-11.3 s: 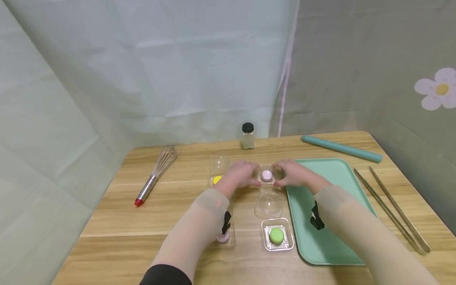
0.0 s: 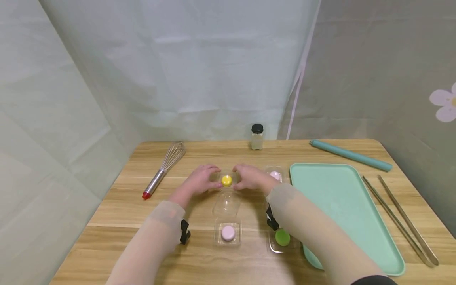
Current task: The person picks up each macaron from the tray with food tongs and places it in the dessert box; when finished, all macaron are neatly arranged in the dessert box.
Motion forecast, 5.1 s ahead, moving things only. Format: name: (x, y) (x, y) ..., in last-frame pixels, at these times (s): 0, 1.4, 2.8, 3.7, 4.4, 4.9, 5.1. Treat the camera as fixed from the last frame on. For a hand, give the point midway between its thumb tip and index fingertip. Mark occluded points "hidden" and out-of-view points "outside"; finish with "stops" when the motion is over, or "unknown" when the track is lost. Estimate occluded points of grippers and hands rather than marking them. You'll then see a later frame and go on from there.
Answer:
clear plastic dome lid: (227, 204) (226, 204) (227, 202) (231, 192) stops
left hand: (214, 178) (210, 198) (212, 197) (219, 193) stops
right hand: (225, 180) (228, 200) (226, 195) (230, 191) (232, 185) stops

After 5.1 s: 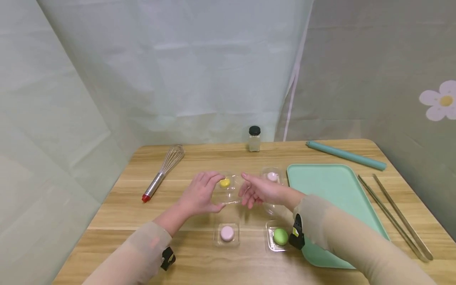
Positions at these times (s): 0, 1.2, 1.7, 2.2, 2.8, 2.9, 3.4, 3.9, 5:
clear plastic dome lid: (227, 190) (228, 187) (228, 188) (231, 192) (233, 196) (234, 197) (231, 204) (229, 211) (226, 230)
left hand: (216, 192) (218, 197) (218, 194) (220, 195) (221, 198) (221, 199) (220, 205) (217, 212) (213, 229)
right hand: (233, 184) (232, 186) (232, 190) (232, 193) (233, 198) (233, 198) (232, 205) (228, 212) (225, 231)

